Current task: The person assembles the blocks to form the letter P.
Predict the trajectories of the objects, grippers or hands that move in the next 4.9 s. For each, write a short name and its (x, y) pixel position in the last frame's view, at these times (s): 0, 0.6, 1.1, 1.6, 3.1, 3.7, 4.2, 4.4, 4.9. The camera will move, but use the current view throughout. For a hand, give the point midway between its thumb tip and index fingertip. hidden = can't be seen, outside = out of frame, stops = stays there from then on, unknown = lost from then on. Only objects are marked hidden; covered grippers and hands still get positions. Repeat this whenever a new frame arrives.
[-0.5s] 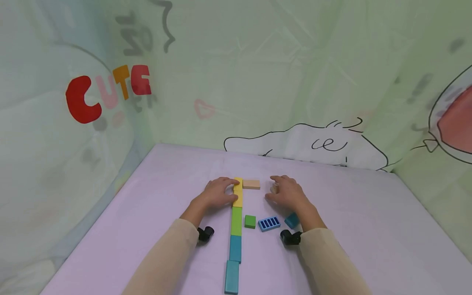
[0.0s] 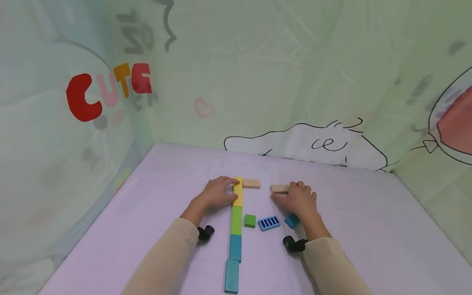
plain wooden block: (280, 188) (278, 187) (272, 186) stops
purple block: hidden hidden hidden hidden (294, 195) (296, 199) (287, 196) stops
right hand: (293, 192) (290, 187) (285, 186) (283, 187) (301, 192) (308, 202) (297, 196) stops

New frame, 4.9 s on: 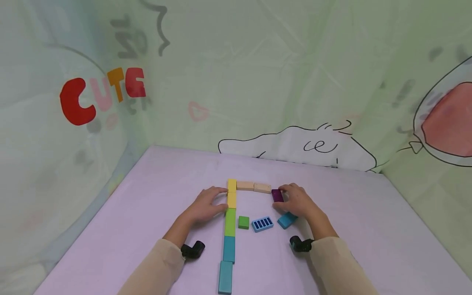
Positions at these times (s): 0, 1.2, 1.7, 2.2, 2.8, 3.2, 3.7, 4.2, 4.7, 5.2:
blue block: (287, 220) (287, 220) (287, 219) (288, 220) (285, 217) (282, 217) (280, 215) stops
right hand: (287, 197) (295, 203) (296, 219) (298, 220) (295, 218) stops

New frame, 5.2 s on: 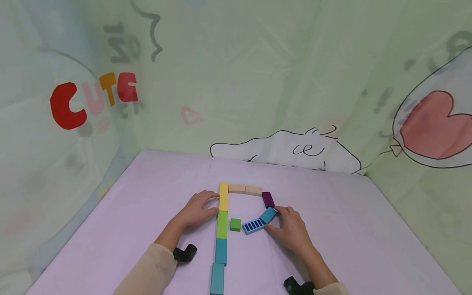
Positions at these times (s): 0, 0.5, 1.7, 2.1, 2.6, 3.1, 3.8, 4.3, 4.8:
left hand: (230, 202) (229, 201) (233, 215) stops
right hand: (281, 217) (282, 219) (246, 224) (243, 224) (241, 223) (243, 217) (272, 214) (270, 229) (266, 227)

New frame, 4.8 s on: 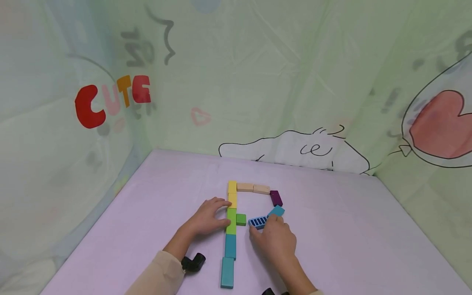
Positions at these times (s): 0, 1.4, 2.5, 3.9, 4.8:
left hand: (242, 212) (247, 206) (246, 202) (241, 202) (243, 205)
right hand: (274, 224) (270, 224) (289, 221) (273, 224) (238, 274)

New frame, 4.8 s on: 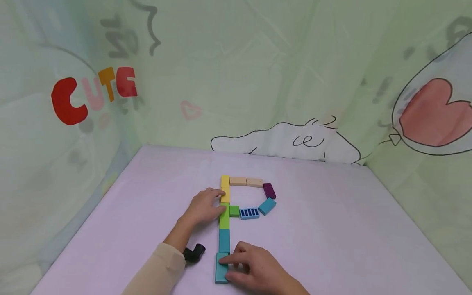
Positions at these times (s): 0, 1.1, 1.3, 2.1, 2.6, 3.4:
left hand: (236, 200) (237, 200) (237, 200) (248, 198) (244, 194) (237, 200)
right hand: (233, 269) (239, 253) (264, 223) (273, 215) (270, 217) (241, 247)

